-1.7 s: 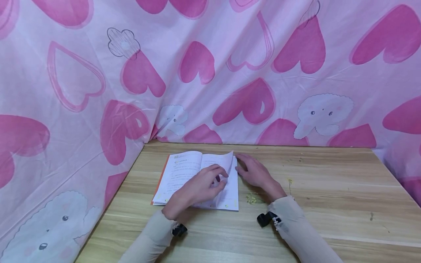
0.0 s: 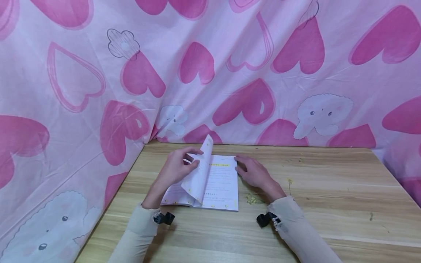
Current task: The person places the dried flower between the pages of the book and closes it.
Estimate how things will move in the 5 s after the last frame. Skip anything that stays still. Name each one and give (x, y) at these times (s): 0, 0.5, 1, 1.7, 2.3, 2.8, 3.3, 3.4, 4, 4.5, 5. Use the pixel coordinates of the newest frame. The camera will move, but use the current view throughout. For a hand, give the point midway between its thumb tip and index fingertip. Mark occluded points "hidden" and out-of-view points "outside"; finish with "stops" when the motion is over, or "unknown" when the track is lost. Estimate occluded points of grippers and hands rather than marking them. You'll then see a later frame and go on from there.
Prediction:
left hand: (200, 159) (187, 158) (177, 166) (175, 171) (196, 169) stops

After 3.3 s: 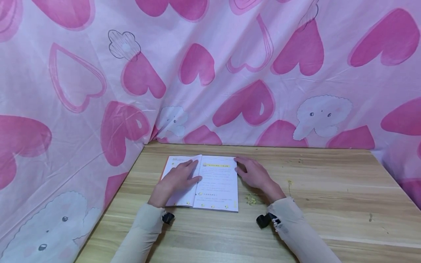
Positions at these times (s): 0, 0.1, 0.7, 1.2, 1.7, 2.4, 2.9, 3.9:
branched dried flower sprig: (252, 200) (252, 200) (252, 200) (252, 200) (252, 200) (252, 200) (251, 197) (249, 189)

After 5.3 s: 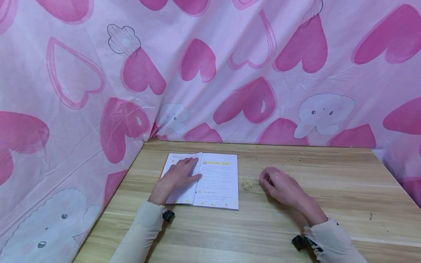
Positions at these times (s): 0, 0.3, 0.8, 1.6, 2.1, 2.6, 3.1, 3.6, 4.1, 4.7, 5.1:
branched dried flower sprig: (248, 183) (245, 182) (240, 182) (223, 174) (217, 174) (217, 173) (217, 173) (217, 173) (217, 173) (217, 173) hidden
right hand: (263, 183) (261, 182) (254, 181) (236, 175) (229, 175) (234, 169) (234, 166) stops

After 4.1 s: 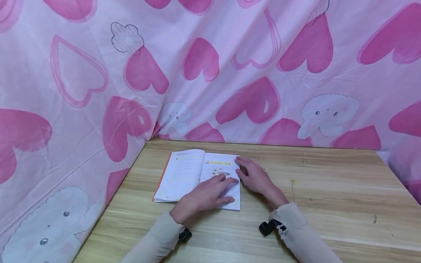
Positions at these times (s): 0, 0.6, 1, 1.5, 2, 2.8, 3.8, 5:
left hand: (237, 192) (232, 187) (221, 180) (212, 170) (194, 161) (181, 168) (192, 166) (198, 171)

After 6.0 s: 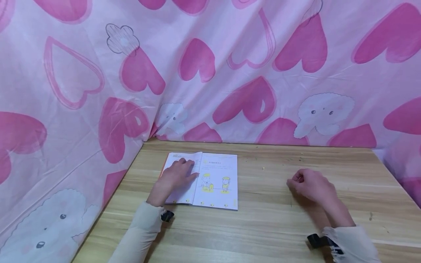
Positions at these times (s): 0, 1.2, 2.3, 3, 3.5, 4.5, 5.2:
single-stem yellow dried flower: (289, 186) (270, 172) (274, 174) (258, 168) (240, 168) (222, 172) (218, 174)
right hand: (293, 186) (275, 176) (286, 182) (266, 180) (247, 180) (230, 179) (230, 180)

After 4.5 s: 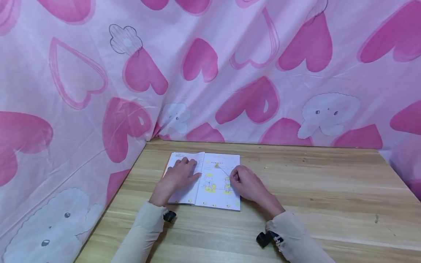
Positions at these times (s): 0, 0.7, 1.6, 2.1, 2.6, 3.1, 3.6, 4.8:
orange-covered book: (200, 180) (200, 180) (200, 180) (200, 179) (200, 179) (204, 178) (211, 178) (218, 180)
left hand: (198, 171) (198, 171) (187, 168) (186, 166) (188, 158) (197, 156) (204, 156) (242, 197)
right hand: (232, 179) (232, 180) (238, 171) stops

